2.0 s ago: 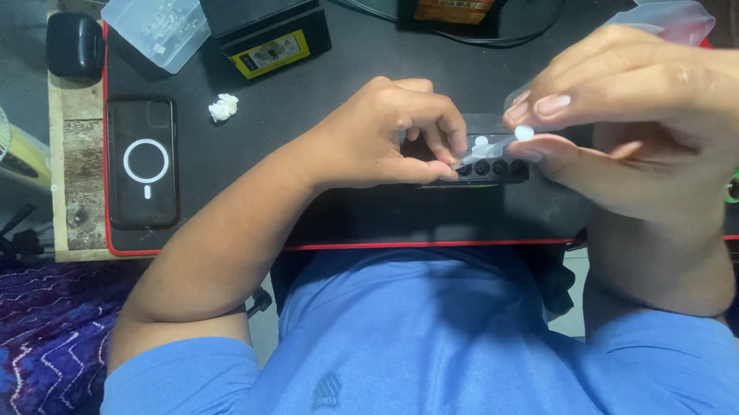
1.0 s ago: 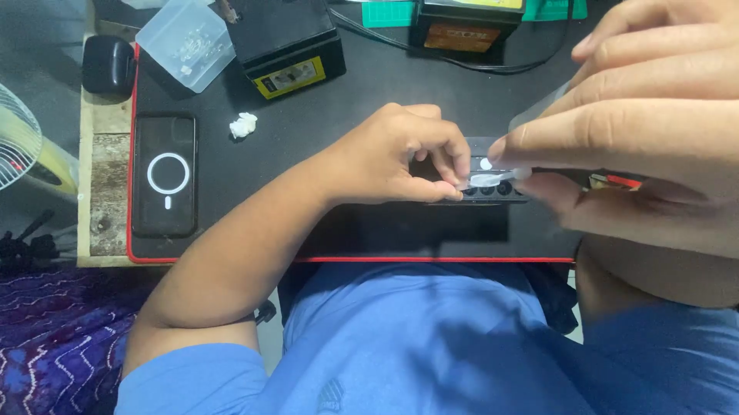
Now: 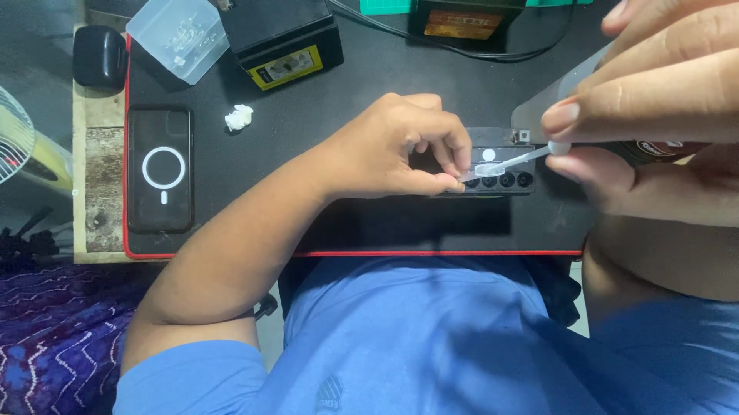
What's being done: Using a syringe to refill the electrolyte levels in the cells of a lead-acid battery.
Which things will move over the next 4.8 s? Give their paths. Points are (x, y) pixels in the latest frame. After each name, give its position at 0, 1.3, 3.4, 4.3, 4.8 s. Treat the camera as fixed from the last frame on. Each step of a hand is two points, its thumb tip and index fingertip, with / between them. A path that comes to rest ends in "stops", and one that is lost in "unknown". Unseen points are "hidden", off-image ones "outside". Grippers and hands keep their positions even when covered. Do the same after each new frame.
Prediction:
left hand: (460, 187)/(459, 172) (457, 183)/(460, 160) (452, 109)/(467, 103) stops
right hand: (570, 172)/(556, 124) (510, 192)/(472, 39) unknown

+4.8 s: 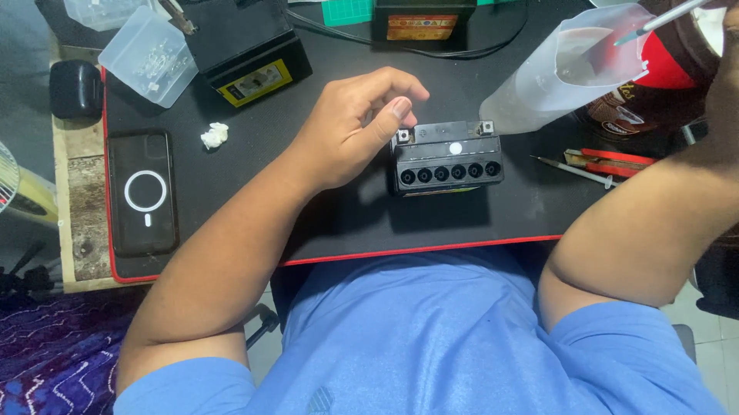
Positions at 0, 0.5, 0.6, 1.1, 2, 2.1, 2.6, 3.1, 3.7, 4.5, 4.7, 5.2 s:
clear syringe with white plunger and blue needle hub: hidden (617, 88) (545, 117) (453, 146) (429, 162) (433, 158) (434, 158) (432, 159) (440, 156) (445, 152) stops
left hand: (405, 104)/(424, 102) (400, 101)/(420, 100) (399, 100)/(421, 101) (398, 101)/(418, 100) (417, 175)/(430, 140) (428, 179)/(431, 160) (432, 178)/(436, 158) (427, 176)/(432, 157) (427, 179)/(430, 144) (425, 176)/(424, 152) stops

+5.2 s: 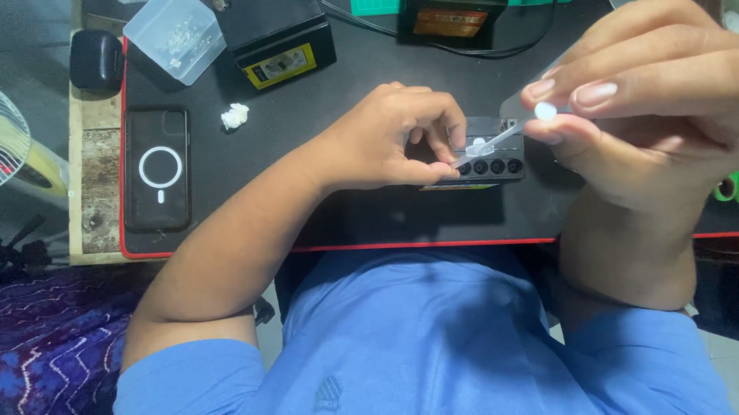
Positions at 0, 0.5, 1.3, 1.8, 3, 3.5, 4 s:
clear syringe with white plunger and blue needle hub: (484, 148) (484, 147) (484, 148) (485, 144) (542, 125) (630, 68) (690, 29)
left hand: (452, 175)/(453, 151) (451, 174)/(453, 150) (452, 174)/(452, 151) (450, 174)/(449, 150) (408, 71)/(438, 84) (413, 77)/(440, 88) (414, 83)/(441, 93)
right hand: (519, 113)/(587, 102) (519, 117)/(586, 101) (519, 115)/(587, 104) (537, 130)/(564, 99) (527, 131)/(727, 16) unknown

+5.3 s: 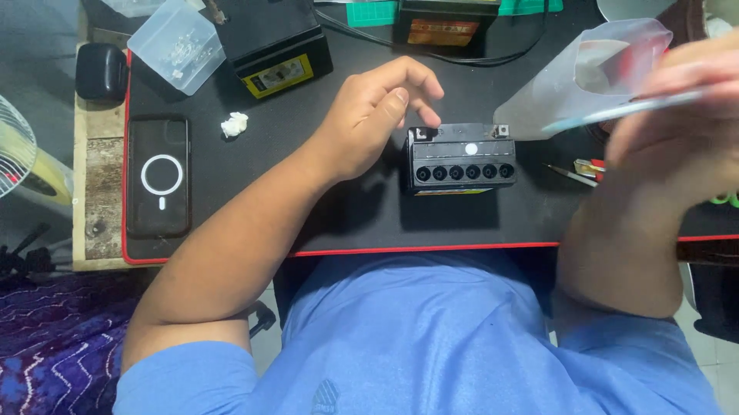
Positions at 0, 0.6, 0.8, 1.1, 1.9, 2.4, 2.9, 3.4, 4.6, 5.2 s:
clear syringe with white plunger and blue needle hub: (629, 108) (492, 146) (480, 150) (467, 155) (456, 157) (457, 154) (467, 150) (475, 148) (478, 147) (471, 147)
left hand: (409, 93)/(436, 99) (410, 94)/(436, 101) (410, 93)/(435, 103) (416, 97)/(435, 106) (447, 179)/(449, 158) stops
right hand: (683, 85)/(668, 85) (488, 136)/(535, 123) (472, 140)/(513, 129) (451, 153)/(478, 142) (462, 151)/(473, 138) (464, 144)/(477, 137) (468, 133)/(507, 121) (492, 111)/(571, 84) (515, 111)/(587, 82) (473, 165)/(532, 90)

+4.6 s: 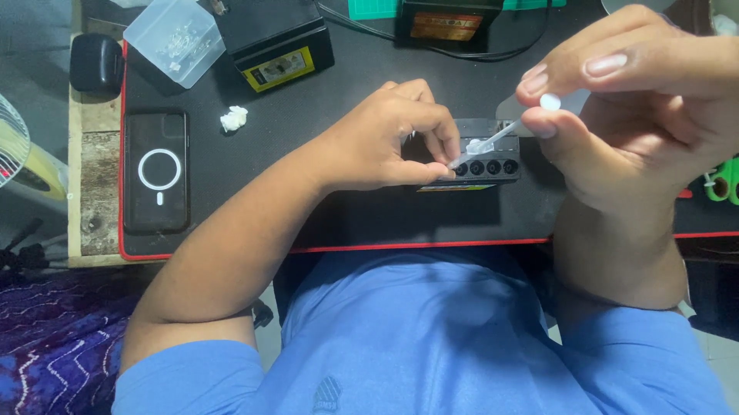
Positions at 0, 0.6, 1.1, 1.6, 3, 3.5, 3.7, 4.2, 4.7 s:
clear syringe with white plunger and blue needle hub: (484, 144) (476, 144) (478, 142) (480, 144) (664, 44) (618, 75) (595, 90) (522, 140) (498, 144)
left hand: (449, 175)/(449, 163) (446, 173)/(449, 160) (428, 162)/(454, 144) (404, 109)/(451, 104) (413, 116)/(451, 104) (410, 107)/(452, 99) (413, 102)/(450, 92) (414, 106)/(444, 100) (419, 107)/(445, 101)
right hand: (523, 107)/(600, 78) (478, 162)/(542, 86) (472, 163)/(545, 71) (469, 160)/(556, 84) (714, 32)/(689, 26) unknown

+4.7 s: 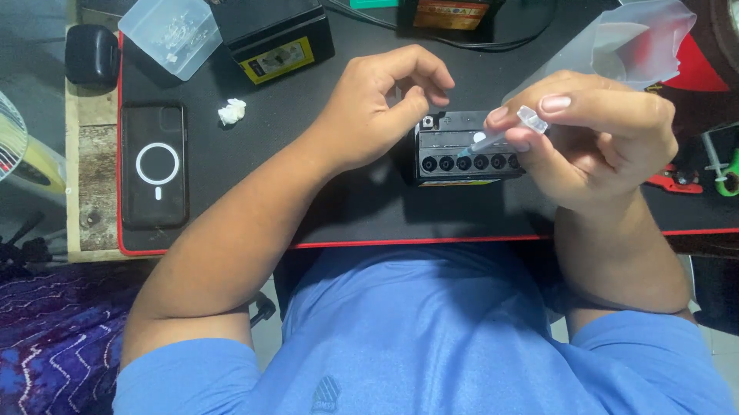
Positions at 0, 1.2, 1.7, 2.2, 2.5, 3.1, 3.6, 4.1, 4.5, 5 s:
clear syringe with white plunger and blue needle hub: (502, 135) (483, 138) (477, 139) (466, 142) (467, 139) (470, 141) (472, 140) (467, 142) (470, 140) (469, 146)
left hand: (420, 96)/(447, 90) (425, 98)/(447, 93) (427, 98)/(447, 93) (424, 97)/(447, 94) (424, 97)/(446, 95) (424, 97)/(446, 95) (425, 96)/(447, 94) (426, 97)/(446, 96) (430, 123)/(457, 115) (459, 165)/(470, 134)
right hand: (512, 125)/(549, 107) (486, 132)/(517, 119) (478, 132)/(499, 121) (459, 138)/(477, 126) (460, 136)/(478, 123) (463, 136)/(487, 124) (463, 134)/(487, 125) (451, 141)/(475, 129) (458, 143)/(479, 126) (481, 139)/(477, 132)

